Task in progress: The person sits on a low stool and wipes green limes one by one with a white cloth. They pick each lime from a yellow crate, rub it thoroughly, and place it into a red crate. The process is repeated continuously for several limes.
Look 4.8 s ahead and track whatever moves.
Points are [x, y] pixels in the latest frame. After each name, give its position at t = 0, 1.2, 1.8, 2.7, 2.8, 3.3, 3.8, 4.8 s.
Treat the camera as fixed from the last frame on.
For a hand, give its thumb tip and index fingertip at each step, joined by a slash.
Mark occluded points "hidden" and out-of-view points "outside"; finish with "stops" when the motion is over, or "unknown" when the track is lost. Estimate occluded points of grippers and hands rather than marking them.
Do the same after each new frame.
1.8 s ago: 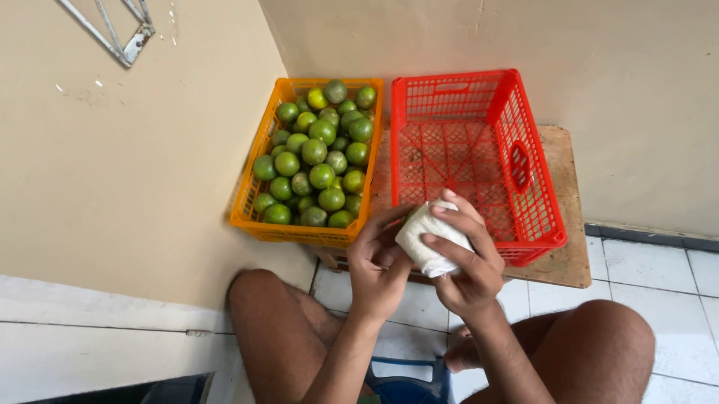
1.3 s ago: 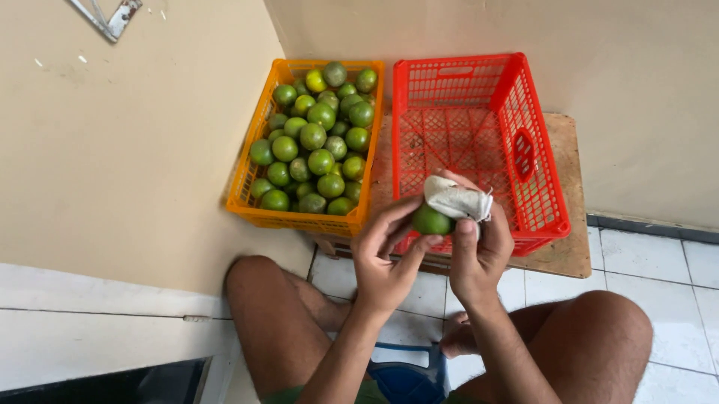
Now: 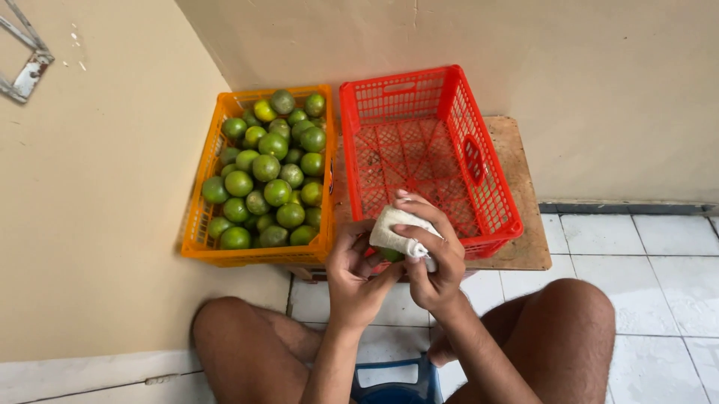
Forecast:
white cloth: [404, 233] [406, 238] [411, 239] [415, 233] [418, 235] [415, 197] [431, 215] [440, 192]
green lime: [390, 251] [385, 245] [388, 244] [391, 242] [396, 241] [390, 221] [405, 216] [395, 219]
left hand: [413, 260]/[385, 231] [394, 254]/[384, 222] [404, 255]/[394, 218] [411, 253]/[398, 221] [418, 259]/[403, 227] [397, 236]/[373, 203] [423, 240]/[404, 200] [408, 238]/[387, 205]
right hand: [413, 251]/[394, 228] [405, 259]/[400, 240] [414, 253]/[414, 235] [418, 253]/[412, 236] [418, 260]/[416, 236] [425, 207]/[421, 185] [411, 222]/[414, 216] [451, 201]/[436, 185]

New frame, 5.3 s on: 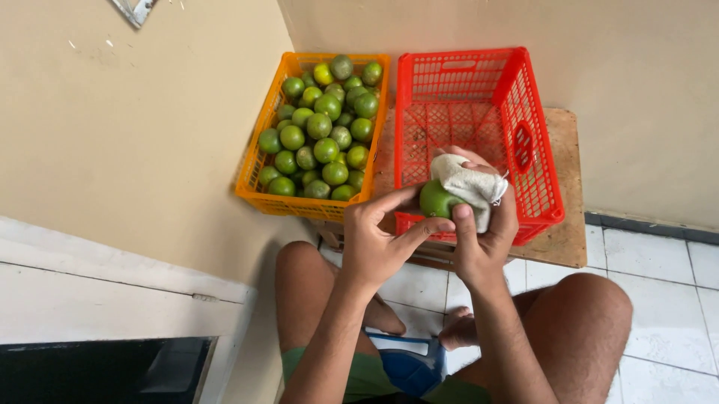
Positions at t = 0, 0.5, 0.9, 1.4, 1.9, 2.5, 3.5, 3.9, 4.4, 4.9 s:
white cloth: [470, 184] [463, 174] [477, 206] [475, 207] [473, 191] [477, 198] [481, 206] [471, 230] [498, 210] [451, 219]
green lime: [440, 200] [421, 185] [446, 201] [447, 222] [447, 216] [447, 219] [454, 231] [460, 226] [467, 219] [458, 219]
left hand: [456, 222]/[437, 185] [427, 208]/[403, 161] [446, 218]/[440, 171] [445, 239]/[445, 199] [452, 231]/[445, 190] [450, 236]/[442, 191] [458, 250]/[447, 207] [454, 234]/[450, 207] [462, 236]/[460, 198] [436, 218]/[434, 193]
right hand: [457, 198]/[470, 162] [447, 198]/[469, 148] [463, 230]/[483, 193] [471, 227]/[459, 193] [474, 203]/[463, 177] [476, 206]/[466, 178] [483, 223]/[457, 189] [453, 247]/[447, 218] [492, 223]/[478, 191] [436, 232]/[428, 204]

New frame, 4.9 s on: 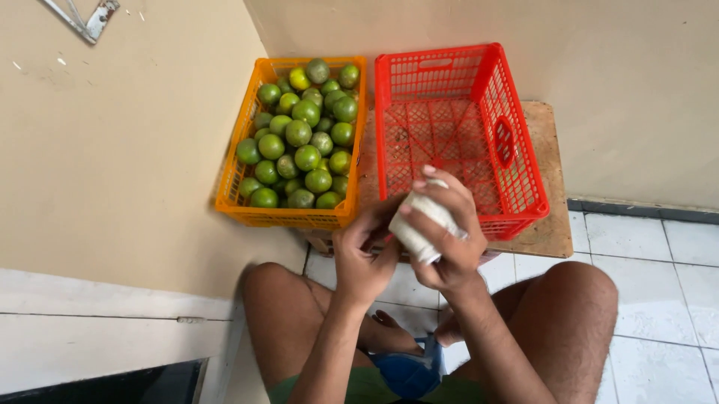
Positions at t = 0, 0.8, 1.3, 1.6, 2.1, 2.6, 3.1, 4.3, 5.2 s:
white cloth: [425, 224] [435, 191] [442, 186] [439, 197] [435, 211] [435, 208] [440, 177] [468, 155] [461, 154]
green lime: [433, 223] [422, 222] [439, 229] [421, 215] [421, 231] [416, 224] [422, 205] [436, 201] [436, 203]
left hand: [411, 223]/[407, 198] [430, 239]/[408, 215] [442, 248]/[435, 205] [426, 228]/[413, 187] [441, 253]/[431, 215] [428, 232]/[417, 198] [429, 220]/[410, 186] [433, 208]/[438, 201] [430, 212]/[429, 204]
right hand: [410, 239]/[401, 211] [429, 187]/[415, 176] [459, 184]/[436, 165] [438, 208]/[424, 181] [435, 223]/[418, 197] [428, 220]/[414, 196] [444, 186]/[432, 174] [464, 163]/[473, 152] [462, 164]/[470, 154]

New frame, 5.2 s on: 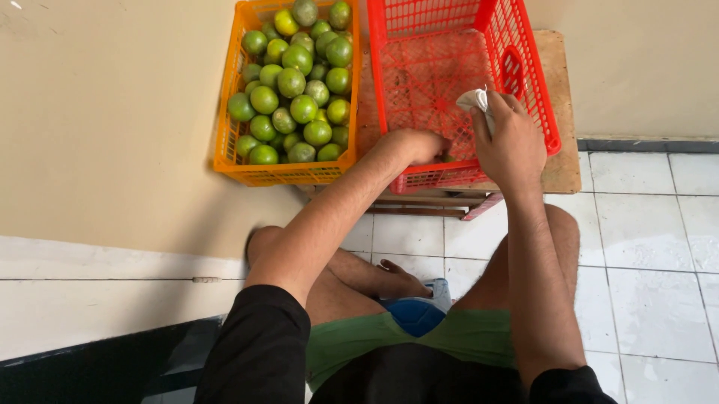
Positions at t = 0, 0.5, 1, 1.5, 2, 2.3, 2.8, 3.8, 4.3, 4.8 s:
white cloth: [474, 102] [475, 104] [452, 124] [448, 130] [446, 129] [446, 128] stops
green lime: [445, 157] [431, 166] stops
red plastic crate: [456, 81] [457, 84] [460, 88] [455, 91] [437, 98] stops
left hand: [439, 168]/[437, 160] [449, 110]/[458, 103] [425, 123]/[425, 115] [427, 134]/[423, 123] [341, 115]/[343, 103] [309, 130]/[268, 103] [294, 129]/[276, 118] [313, 160]/[305, 138] [315, 158]/[303, 136] [314, 161]/[296, 147]
right hand: [475, 113]/[483, 102] [473, 115]/[480, 102] [452, 134]/[459, 131] [450, 139]/[455, 136] [445, 140]/[457, 138] [448, 136]/[460, 145] [452, 136]/[463, 147] [452, 136]/[466, 148] [453, 135]/[464, 145] [448, 132]/[459, 131]

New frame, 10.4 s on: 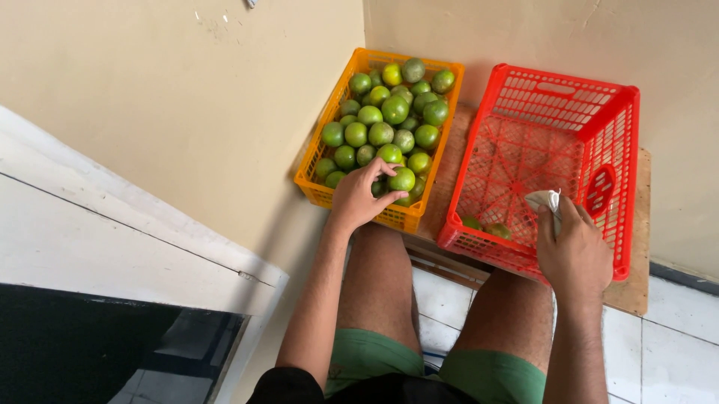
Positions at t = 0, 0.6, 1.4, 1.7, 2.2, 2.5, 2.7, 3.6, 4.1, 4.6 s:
white cloth: [544, 201] [546, 197] [568, 182] [580, 179] [570, 184] [575, 179] [575, 180] [580, 187] [577, 186] [569, 183]
green lime: [401, 180] [404, 178] [548, 197] [553, 195] [542, 194] [543, 189] [544, 189] [553, 190] stops
left hand: [408, 194]/[389, 179] [410, 192]/[393, 176] [549, 221]/[543, 191] [556, 220]/[549, 181] [535, 211]/[535, 176] [536, 207]/[542, 169] [537, 204]/[548, 168] [552, 201]/[558, 180] [557, 208]/[551, 172] [550, 207]/[548, 174]
right hand: [546, 208]/[549, 216] [549, 206]/[551, 211] [566, 185]/[558, 166] [581, 183]/[566, 167] [526, 194]/[552, 163] [529, 194]/[557, 163] [532, 195]/[559, 165] [551, 196]/[569, 164] [567, 186]/[566, 165] [560, 189]/[557, 164]

